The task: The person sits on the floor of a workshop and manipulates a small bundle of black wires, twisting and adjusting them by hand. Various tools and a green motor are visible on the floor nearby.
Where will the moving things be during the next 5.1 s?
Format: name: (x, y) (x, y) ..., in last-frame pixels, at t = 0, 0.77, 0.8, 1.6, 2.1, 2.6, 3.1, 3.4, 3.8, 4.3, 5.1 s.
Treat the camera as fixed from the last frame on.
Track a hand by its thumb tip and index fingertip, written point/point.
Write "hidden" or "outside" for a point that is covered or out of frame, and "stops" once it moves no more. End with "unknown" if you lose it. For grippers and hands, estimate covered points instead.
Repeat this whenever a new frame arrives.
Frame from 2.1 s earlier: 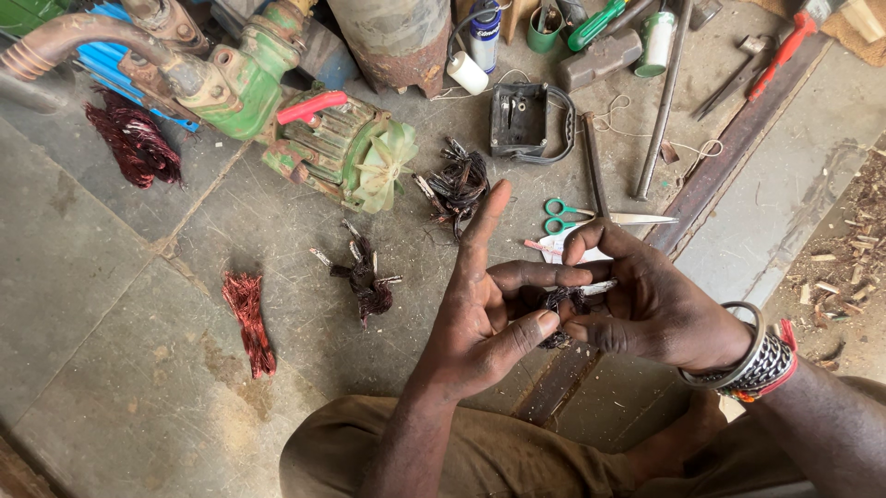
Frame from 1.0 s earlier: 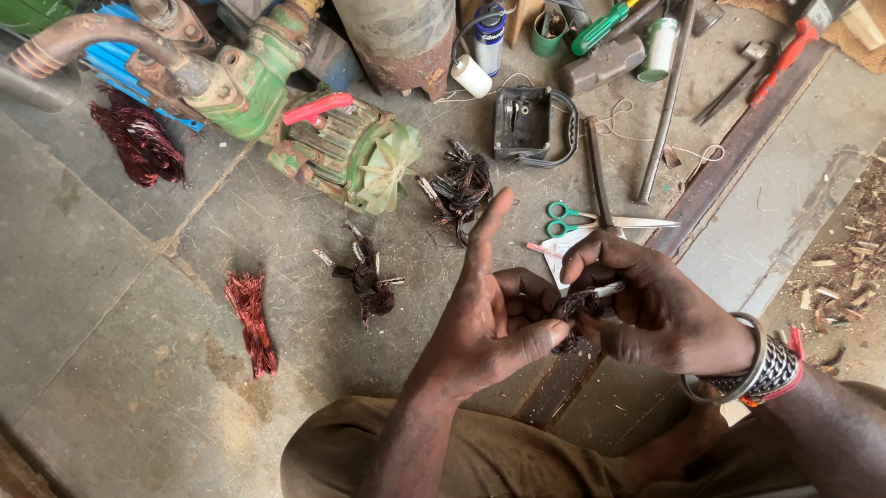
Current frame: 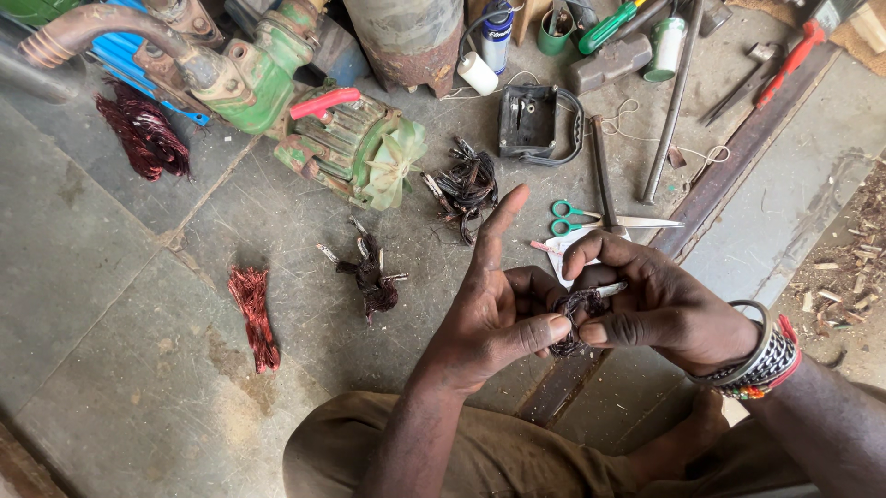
black wire bundle with white sleeve: (576, 318) (575, 318) (575, 318) (580, 316) (580, 305) (583, 306) (575, 299) (595, 315) (586, 307) (592, 311) (576, 303)
left hand: (562, 326)/(516, 192) (556, 315)/(513, 193) (557, 314)/(513, 192) (558, 313)/(517, 195) (562, 309)/(520, 196) (565, 312)/(511, 197) (555, 301)/(510, 192) (567, 316)/(507, 192) (561, 308)/(520, 193) (567, 312)/(537, 209) (557, 298)/(513, 194)
right hand: (589, 338)/(570, 283) (595, 350)/(572, 286) (593, 353)/(569, 286) (600, 345)/(580, 284) (582, 330)/(574, 275) (595, 334)/(585, 279) (591, 312)/(581, 261) (614, 307)/(593, 260) (608, 321)/(586, 265) (623, 321)/(614, 286) (588, 308)/(582, 263)

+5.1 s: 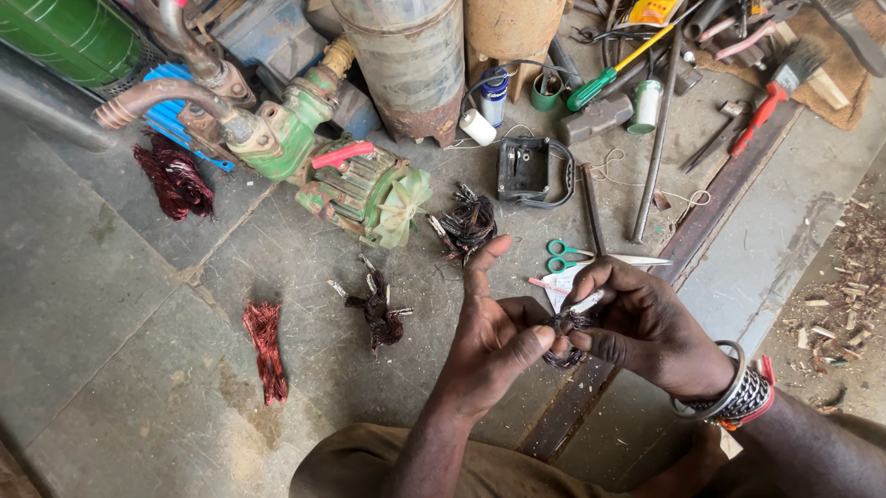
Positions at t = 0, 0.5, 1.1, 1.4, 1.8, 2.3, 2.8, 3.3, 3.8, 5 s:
left hand: (549, 332)/(507, 237) (578, 353)/(540, 247) (560, 331)/(511, 240) (559, 334)/(509, 239) (561, 337)/(517, 237) (558, 341)/(521, 243) (548, 332)/(502, 234) (550, 340)/(520, 246) (547, 332)/(501, 237) (551, 337)/(498, 238)
right hand: (579, 341)/(571, 300) (584, 336)/(564, 292) (582, 347)/(559, 273) (575, 359)/(553, 257) (592, 356)/(565, 273) (597, 371)/(566, 295) (597, 343)/(575, 288) (601, 352)/(571, 287) (589, 332)/(589, 267) (580, 362)/(572, 264)

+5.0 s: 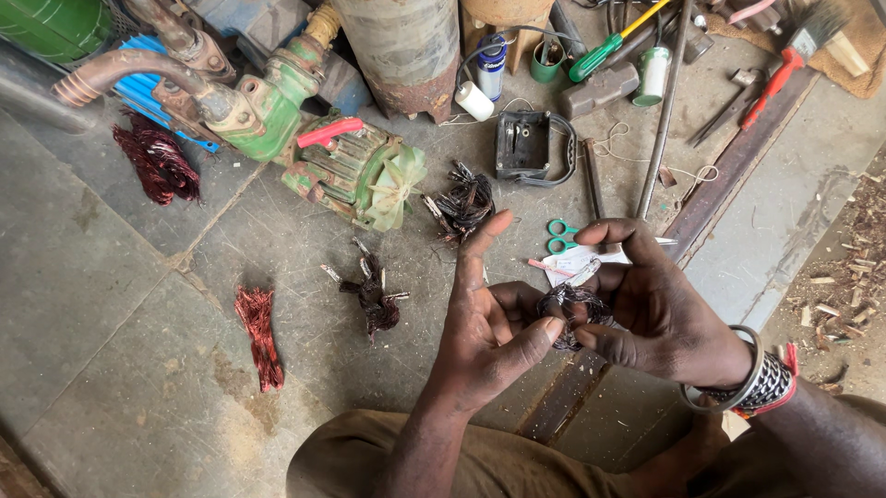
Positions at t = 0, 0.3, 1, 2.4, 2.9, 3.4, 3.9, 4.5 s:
black wire bundle with white sleeve: (572, 314) (571, 316) (570, 317) (576, 316) (575, 320) (576, 325) (579, 332) (587, 325)
left hand: (552, 319)/(498, 216) (553, 321)/(500, 217) (551, 323)/(500, 216) (555, 323)/(503, 216) (563, 323)/(510, 219) (556, 323)/(514, 219) (568, 327)/(534, 226) (557, 342)/(540, 225)
right hand: (583, 345)/(576, 242) (583, 343)/(575, 241) (585, 342)/(575, 245) (585, 351)/(571, 248) (581, 329)/(568, 254) (590, 334)/(570, 284) (578, 361)/(556, 290) (612, 340)/(581, 277)

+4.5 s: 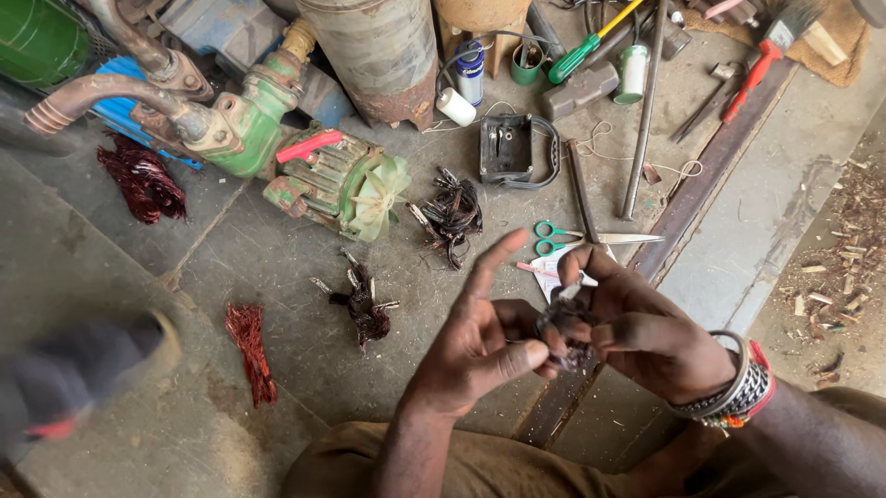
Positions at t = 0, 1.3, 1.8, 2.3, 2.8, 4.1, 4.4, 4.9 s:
left hand: (540, 349)/(519, 232) (536, 337)/(493, 227) (538, 339)/(496, 229) (541, 341)/(505, 231) (532, 337)/(498, 229) (534, 336)/(500, 230) (534, 335)/(502, 232) (540, 345)/(511, 233)
right hand: (593, 345)/(561, 282) (566, 362)/(547, 294) (565, 366)/(557, 304) (570, 366)/(565, 299) (568, 370)/(559, 297) (572, 359)/(566, 296) (570, 362)/(559, 295) (587, 342)/(566, 289)

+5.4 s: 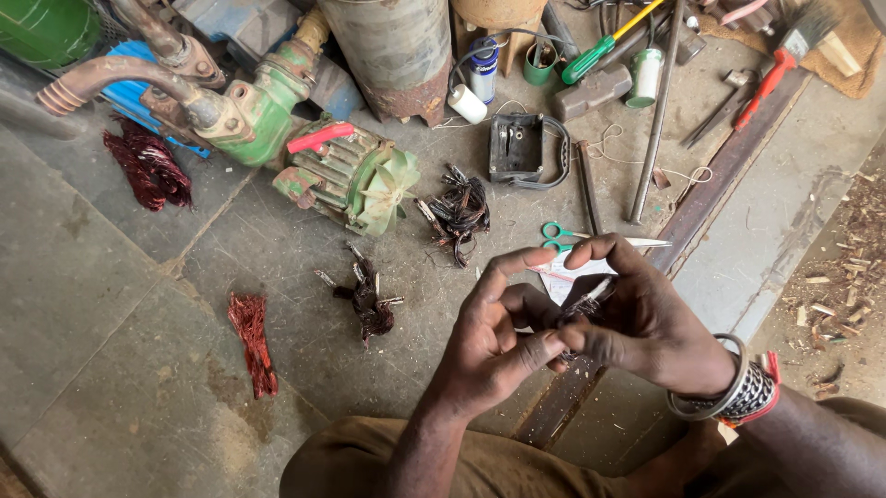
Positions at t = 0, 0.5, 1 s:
black wire bundle with white sleeve: (577, 321) (568, 324) (541, 310)
left hand: (557, 334)/(547, 251) (543, 328)/(544, 259) (533, 306)/(538, 286)
right hand: (575, 335)/(567, 263) (591, 325)/(567, 269) (553, 312)/(545, 273)

